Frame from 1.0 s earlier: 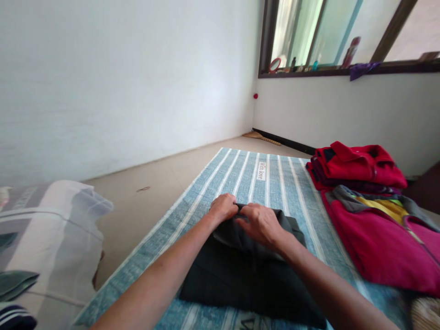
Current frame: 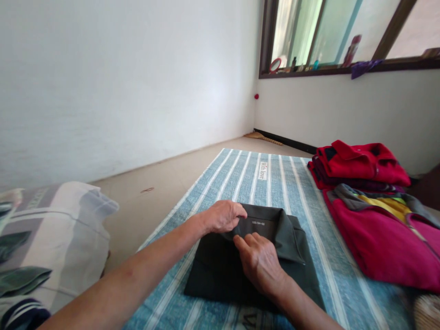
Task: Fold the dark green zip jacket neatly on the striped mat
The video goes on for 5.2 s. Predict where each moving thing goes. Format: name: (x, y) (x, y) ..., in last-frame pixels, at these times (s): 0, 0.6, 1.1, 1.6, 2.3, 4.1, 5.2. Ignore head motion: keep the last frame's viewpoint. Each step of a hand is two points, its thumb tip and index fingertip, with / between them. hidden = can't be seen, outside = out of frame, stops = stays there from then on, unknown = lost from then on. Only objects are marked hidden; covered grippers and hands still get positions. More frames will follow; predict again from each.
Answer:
left hand: (237, 220)/(245, 221) (229, 224)/(243, 226) (229, 223)/(237, 227) (230, 220)/(236, 223) (235, 240)/(247, 239) (261, 219)/(267, 219) (278, 211)/(278, 213)
right hand: (244, 247)/(238, 248) (249, 245)/(237, 244) (240, 249)/(239, 253) (246, 246)/(238, 234) (247, 245)/(239, 238) (294, 222)/(292, 221) (300, 231)/(292, 221)

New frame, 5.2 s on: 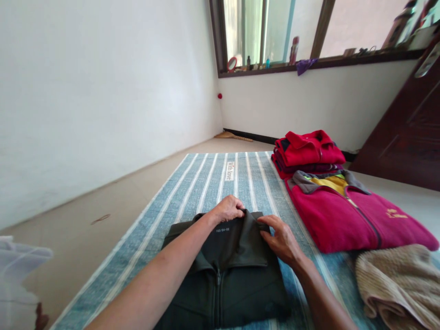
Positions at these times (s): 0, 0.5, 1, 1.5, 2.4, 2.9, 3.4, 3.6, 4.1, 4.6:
right hand: (264, 232)/(256, 222) (263, 232)/(254, 219) (260, 223)/(250, 220) (258, 224)/(250, 223) (260, 229)/(253, 227) (258, 232)/(254, 229) (249, 217)/(251, 220) (254, 219)/(252, 223) (254, 234)/(252, 234) (250, 251)/(245, 246)

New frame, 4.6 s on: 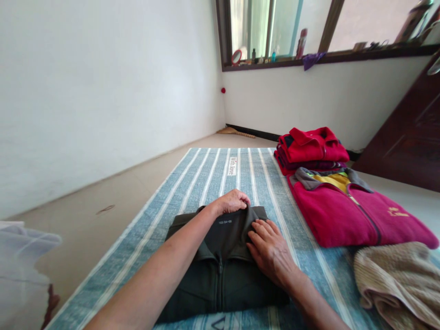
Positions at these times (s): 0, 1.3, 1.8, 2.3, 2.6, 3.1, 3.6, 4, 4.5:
dark green zip jacket: (222, 260) (222, 264) (223, 264) (223, 265) (222, 264) (221, 268) (221, 270) (225, 268) (223, 266)
left hand: (244, 208)/(251, 209) (247, 252)/(242, 246) (239, 254)/(242, 238) (238, 253)/(243, 237) (238, 254)/(244, 246) (239, 264)/(243, 259) (199, 226)/(197, 223) (199, 224)/(197, 222) (192, 220)/(197, 223)
right hand: (250, 242)/(246, 237) (250, 247)/(247, 238) (250, 245)/(246, 235) (252, 234)/(245, 236) (253, 235)/(247, 238) (249, 246)/(245, 249) (220, 213)/(216, 213) (209, 216)/(203, 213) (207, 212)/(205, 214)

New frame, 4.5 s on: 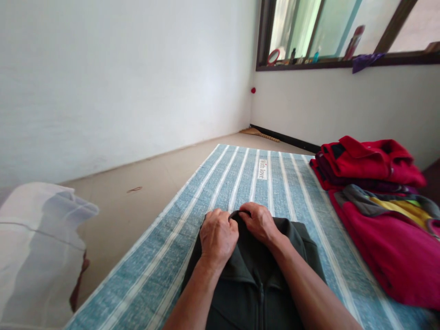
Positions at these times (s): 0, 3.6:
dark green zip jacket: (259, 280) (250, 273)
left hand: (227, 219)/(231, 223) (232, 228)/(237, 233)
right hand: (241, 213)/(238, 214) (251, 261)/(251, 264)

